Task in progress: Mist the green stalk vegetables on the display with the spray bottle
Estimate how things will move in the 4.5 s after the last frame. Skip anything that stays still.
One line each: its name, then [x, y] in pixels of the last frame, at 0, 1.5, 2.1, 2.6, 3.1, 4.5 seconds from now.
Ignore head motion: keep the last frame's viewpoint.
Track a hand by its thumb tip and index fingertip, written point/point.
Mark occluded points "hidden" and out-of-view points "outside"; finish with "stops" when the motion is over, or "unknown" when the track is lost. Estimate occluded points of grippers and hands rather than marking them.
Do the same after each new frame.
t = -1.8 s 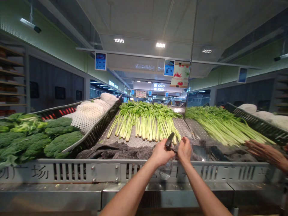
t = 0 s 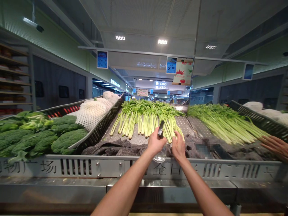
clear spray bottle with black nozzle: [160, 145] [145, 143] [145, 143] [145, 143] [138, 142] [124, 144]
left hand: [164, 139]/[163, 132] [148, 137]/[147, 129] [148, 137]/[145, 128] [150, 138]/[143, 126] [143, 136]/[140, 128] [128, 138]/[126, 129]
right hand: [174, 137]/[174, 131] [173, 153]/[169, 142] unknown

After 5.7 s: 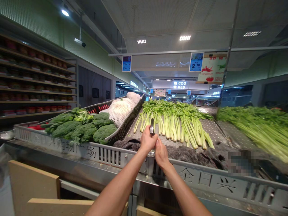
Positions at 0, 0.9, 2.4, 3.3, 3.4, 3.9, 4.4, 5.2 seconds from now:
clear spray bottle with black nozzle: [152, 140] [161, 141] [178, 145] [179, 145] [179, 145] [180, 146] [189, 149] [189, 147]
left hand: [155, 135]/[153, 128] [165, 137]/[162, 128] [182, 140]/[179, 132] [187, 144]/[179, 130] [185, 147]/[178, 133] [183, 149]/[180, 139] [194, 161]/[185, 141] [194, 162]/[185, 144]
right hand: [157, 141]/[154, 137] [168, 144]/[163, 138] [185, 146]/[180, 140] [188, 146]/[183, 140] [188, 146]/[183, 140] [179, 135]/[182, 128] [191, 134]/[190, 132] [189, 135]/[189, 132]

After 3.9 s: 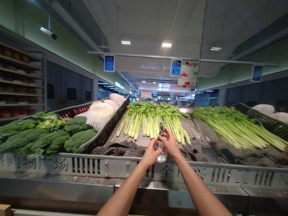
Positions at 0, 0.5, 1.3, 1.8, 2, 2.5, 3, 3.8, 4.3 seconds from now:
clear spray bottle with black nozzle: [161, 146] [169, 147] [169, 146] [170, 146] [171, 146] [173, 148] [176, 148] [182, 148] [183, 149]
left hand: [164, 148]/[161, 139] [173, 158]/[166, 140] [173, 159]/[166, 143] [174, 159]/[167, 145] [175, 159]/[168, 145] [175, 160]/[170, 147] [176, 161]/[170, 146] [180, 159]/[175, 146] [179, 159]/[175, 146]
right hand: [160, 136]/[163, 128] [170, 134]/[170, 132] [169, 135]/[169, 132] [169, 135]/[170, 131] [171, 135]/[172, 132] [173, 136]/[173, 133] [175, 135]/[175, 133] [180, 136]/[181, 133] [181, 135]/[183, 133]

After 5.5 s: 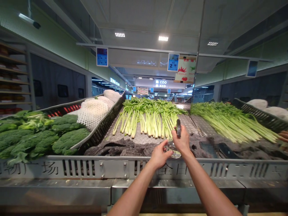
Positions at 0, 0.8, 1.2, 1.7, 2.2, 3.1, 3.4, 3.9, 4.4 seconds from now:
clear spray bottle with black nozzle: [176, 142] [164, 142] [163, 142] [156, 141] [150, 144] [138, 142] [137, 139] [146, 134] [152, 135]
left hand: [172, 152]/[168, 140] [162, 153]/[157, 140] [161, 152]/[157, 140] [154, 153]/[150, 139] [150, 155]/[145, 141] [139, 155]/[134, 141] [139, 150]/[133, 137] [145, 145]/[140, 132] [152, 145]/[146, 132]
right hand: [174, 130]/[175, 127] [163, 131]/[163, 128] [162, 130]/[162, 128] [155, 130]/[155, 127] [149, 131]/[149, 128] [136, 130]/[136, 127] [135, 126]/[136, 124] [144, 123]/[145, 120] [150, 123]/[151, 121]

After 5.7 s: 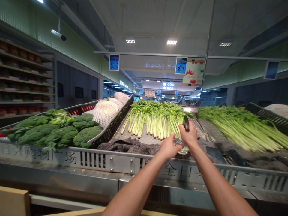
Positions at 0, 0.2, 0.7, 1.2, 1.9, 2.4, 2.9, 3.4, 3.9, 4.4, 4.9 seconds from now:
clear spray bottle with black nozzle: [183, 138] [186, 140] [195, 141] [195, 145] [186, 146] [174, 144] [166, 145] [157, 145] [147, 144] [147, 142] [152, 136]
left hand: [183, 147]/[175, 134] [185, 149]/[178, 135] [194, 150]/[186, 137] [195, 154]/[187, 142] [184, 156]/[179, 141] [173, 154]/[168, 141] [165, 155]/[160, 142] [156, 156]/[151, 142] [147, 155]/[143, 142] [146, 153]/[142, 140] [151, 146]/[147, 133]
right hand: [182, 125]/[182, 124] [185, 127]/[185, 126] [193, 127]/[194, 127] [193, 132]/[194, 131] [185, 134]/[185, 131] [172, 132]/[173, 129] [165, 132]/[165, 130] [155, 132]/[155, 131] [146, 132]/[146, 130] [144, 131]/[145, 129] [150, 125]/[151, 122]

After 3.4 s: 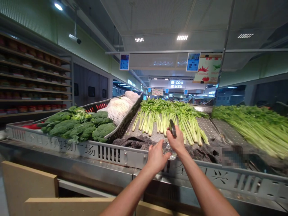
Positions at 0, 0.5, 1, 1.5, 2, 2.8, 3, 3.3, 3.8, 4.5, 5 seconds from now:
clear spray bottle with black nozzle: [170, 143] [161, 142] [160, 140] [166, 134] [162, 137] [160, 142] [164, 142] [169, 141] [171, 140] [179, 140] [181, 143]
left hand: [170, 154]/[164, 140] [161, 152]/[156, 139] [160, 150]/[155, 137] [164, 144]/[160, 131] [162, 145]/[159, 135] [159, 151]/[157, 139] [165, 151]/[162, 138] [170, 153]/[168, 139] [171, 151]/[167, 139] [180, 150]/[174, 142] [181, 152]/[175, 142]
right hand: [168, 130]/[168, 129] [159, 130]/[159, 128] [158, 129]/[158, 126] [164, 123]/[165, 120] [161, 126]/[161, 123] [160, 135]/[161, 130] [165, 133]/[167, 129] [169, 133]/[170, 130] [172, 134]/[174, 130] [179, 135]/[181, 130] [182, 135]/[184, 131]

